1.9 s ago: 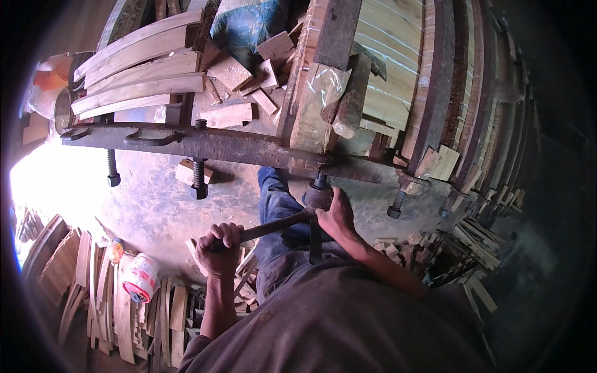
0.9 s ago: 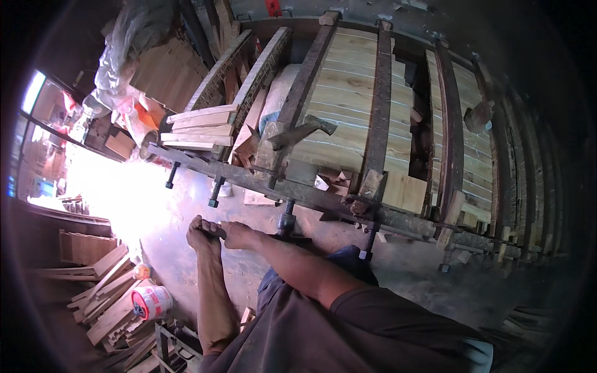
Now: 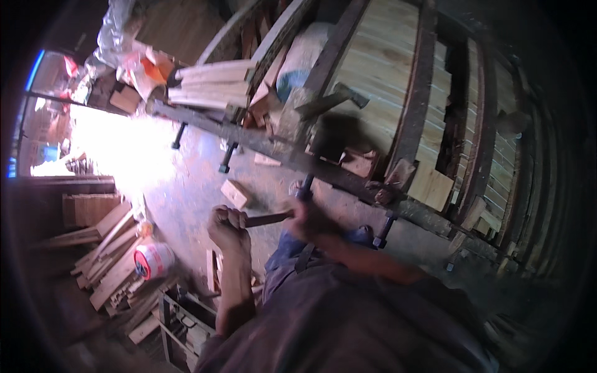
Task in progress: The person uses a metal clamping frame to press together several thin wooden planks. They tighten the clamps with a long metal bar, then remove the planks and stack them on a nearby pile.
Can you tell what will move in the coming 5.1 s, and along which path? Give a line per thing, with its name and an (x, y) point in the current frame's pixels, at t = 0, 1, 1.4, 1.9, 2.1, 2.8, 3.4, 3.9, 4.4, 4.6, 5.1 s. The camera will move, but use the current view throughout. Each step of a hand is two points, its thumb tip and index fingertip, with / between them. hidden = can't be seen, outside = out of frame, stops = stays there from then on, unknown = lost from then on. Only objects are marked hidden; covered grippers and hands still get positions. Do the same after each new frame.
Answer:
long metal bar: (264, 220) (259, 205) (264, 205) (268, 200) (272, 202) (247, 219) (262, 215) (269, 213) (278, 212) (277, 210) (271, 204)
metal socket wrench head: (303, 197) (309, 206) (308, 199) (300, 192) (301, 193) (298, 216) (305, 212) (308, 206) (310, 205) (309, 207) (302, 195)
left hand: (221, 209)/(224, 213) (218, 177)/(218, 185) (214, 177)/(216, 185) (194, 172)/(200, 179) (191, 173)/(197, 180) (199, 185)/(203, 195) (221, 192)/(227, 194) (231, 189)/(232, 192) (236, 185)/(234, 189) (233, 185)/(232, 189) (204, 178)/(206, 180)
right hand: (285, 224)/(282, 208) (296, 214)/(316, 215) (301, 212)/(323, 206) (318, 226)/(318, 216) (321, 226)/(321, 213) (290, 218)/(302, 214) (295, 218)/(323, 212) (299, 216)/(321, 208) (300, 214)/(322, 207) (309, 222)/(329, 212) (322, 233)/(327, 219)

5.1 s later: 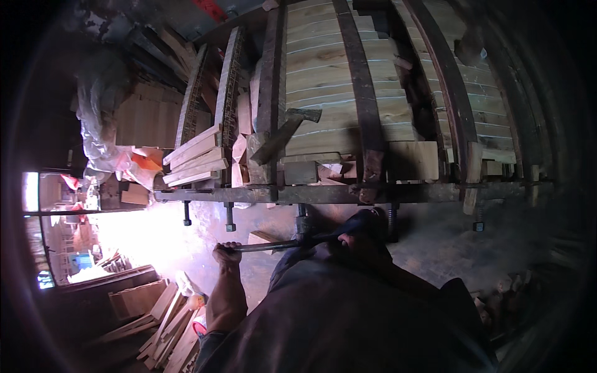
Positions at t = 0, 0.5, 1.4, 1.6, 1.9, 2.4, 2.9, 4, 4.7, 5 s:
long metal bar: (283, 244) (286, 247) (268, 256) (276, 249) (278, 245) (278, 253) (260, 252) hidden hidden hidden
hatchet with wooden handle: (282, 134) (282, 134) (282, 134) (282, 134) (282, 134) (282, 134) (289, 128) (318, 16) outside (306, 3)
left hand: (220, 244)/(221, 246) (205, 249)/(212, 252) (221, 259)/(234, 245) (220, 260)/(227, 249) (212, 257)/(219, 247) (220, 266)/(229, 258) (245, 266)/(265, 252) (261, 262)/(265, 256) (241, 235)/(251, 238) (239, 238)/(252, 242)
right hand: (337, 252)/(338, 237) (349, 255)/(342, 241) (226, 268)/(233, 265) (223, 266)/(230, 264) (218, 261)/(221, 258) (229, 270)/(235, 267) (278, 137)/(284, 138) (321, 43)/(332, 36) outside (315, 16)/(322, 15)

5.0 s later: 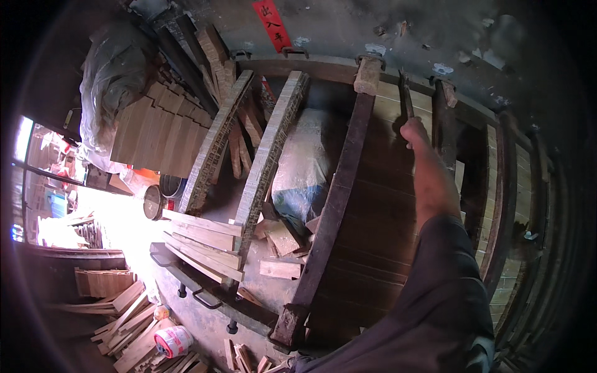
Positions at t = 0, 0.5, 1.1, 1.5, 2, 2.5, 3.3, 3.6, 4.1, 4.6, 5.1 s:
metal socket wrench head: (304, 360) (304, 360) (304, 360) (304, 360) (304, 360) (304, 360) (304, 360) (304, 360) (301, 361) (317, 346) outside
hatchet with wooden handle: (408, 101) (395, 182) (368, 268) (448, 294) (460, 299) (452, 265) (429, 274) (399, 266) stops
threaded clamp bolt: (307, 355) (307, 355) (307, 355) (307, 355) (307, 355) (307, 355) (307, 355) (307, 355) (302, 356) (321, 338) (306, 369)
left hand: outside/(261, 370) outside/(255, 372) outside/(263, 372) outside outside outside outside outside outside (238, 366)/(241, 359) outside
right hand: (408, 126)/(414, 125) (395, 223)/(403, 213) (366, 305)/(379, 293) (416, 343)/(426, 336) (439, 331)/(445, 327) (438, 294)/(439, 295) (407, 307)/(407, 303) (432, 310)/(438, 301) outside outside/(241, 368) outside

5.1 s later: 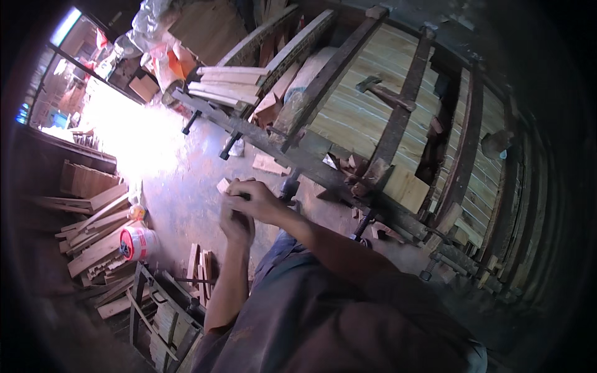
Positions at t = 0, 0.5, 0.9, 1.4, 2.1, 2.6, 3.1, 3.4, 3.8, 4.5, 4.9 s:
long metal bar: (252, 199) (262, 208) (295, 226) (297, 242) (304, 244) (307, 250) (333, 257) (327, 258) (322, 262) hidden hidden
metal socket wrench head: (289, 188) (288, 209) (332, 241) (339, 260) (348, 254) (349, 251) (347, 238) (352, 243) (357, 241) hidden hidden
threaded clamp bolt: (360, 228) (360, 228) (360, 228) (360, 228) (363, 224) (369, 223) (385, 233) (374, 234) (356, 236) hidden hidden
left hand: (225, 194)/(240, 181) (231, 176)/(231, 191) (276, 187)/(272, 199) (271, 202)/(266, 212) (273, 210)/(271, 223) (283, 228)/(279, 242) (297, 228)/(297, 250) (325, 254)/(326, 263) (326, 250)/(338, 248) (315, 251)/(320, 240) (231, 270)/(234, 268)
right hand: (233, 197)/(237, 200) (281, 227)/(283, 209) (296, 243)/(299, 239) (303, 255)/(309, 256) (315, 254)/(318, 254) (288, 253)/(289, 252) (303, 258)/(299, 248) (312, 268)/(310, 258) (313, 267)/(312, 260) (331, 264)/(332, 256) (308, 242)/(311, 235)

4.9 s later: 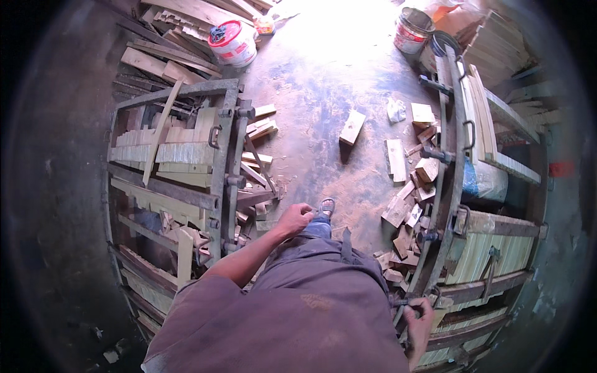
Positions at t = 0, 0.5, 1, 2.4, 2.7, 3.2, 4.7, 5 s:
long pale wooden plank: (485, 110) (485, 110) (485, 110) (485, 110) (485, 110) (484, 109) (475, 132) (475, 137)
short pale wooden plank: (461, 103) (461, 103) (461, 103) (461, 103) (461, 103) (461, 103) (463, 107) (477, 110)
left hand: (313, 215)/(312, 212) (284, 176)/(282, 174) (288, 185)/(285, 187) (357, 12)/(355, 15) (392, 20)/(393, 22) (474, 65)/(474, 67) (478, 112)/(479, 123) (480, 117)/(480, 125)
right hand: (407, 308)/(412, 307) (409, 216)/(408, 209) (413, 72)/(411, 67) (397, 63)/(400, 65) (468, 91)/(478, 93) (448, 90)/(454, 99) (462, 117)/(463, 130) (477, 123)/(478, 141)

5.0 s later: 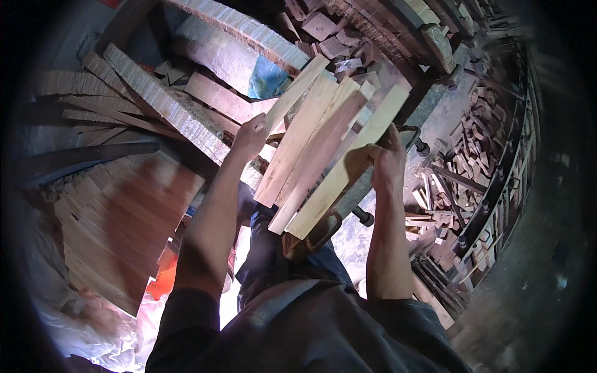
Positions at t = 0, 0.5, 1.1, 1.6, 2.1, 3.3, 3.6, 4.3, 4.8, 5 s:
long pale wooden plank: (285, 104) (290, 110) (278, 96) (265, 110) (258, 115) (258, 115) hidden hidden hidden hidden
wide pale wooden plank: (297, 138) (297, 138) (282, 124) (280, 119) (273, 123) (273, 123) hidden hidden hidden hidden
pale knotty wooden plank: (317, 142) (317, 142) (303, 127) (301, 124) (290, 132) (290, 132) hidden hidden hidden hidden
short pale wooden plank: (349, 160) (332, 154) (327, 156) (319, 151) (314, 154) (314, 154) hidden hidden hidden hidden
left hand: (266, 129)/(263, 115) (282, 134)/(273, 116) (264, 120)/(256, 102) (275, 141)/(256, 119) (255, 190)/(245, 170) (388, 253)/(390, 244) (412, 261)/(413, 255) (408, 228)/(410, 216) (406, 221)/(415, 208) (408, 217)/(416, 207)
right hand: (367, 144)/(378, 119) (316, 155)/(326, 141) (311, 153)/(326, 141) (313, 148)/(330, 138) (315, 216)/(323, 196) (377, 310)/(382, 302) (396, 308)/(399, 304) (383, 250)/(381, 247) (397, 230)/(395, 231) (399, 230)/(398, 230)

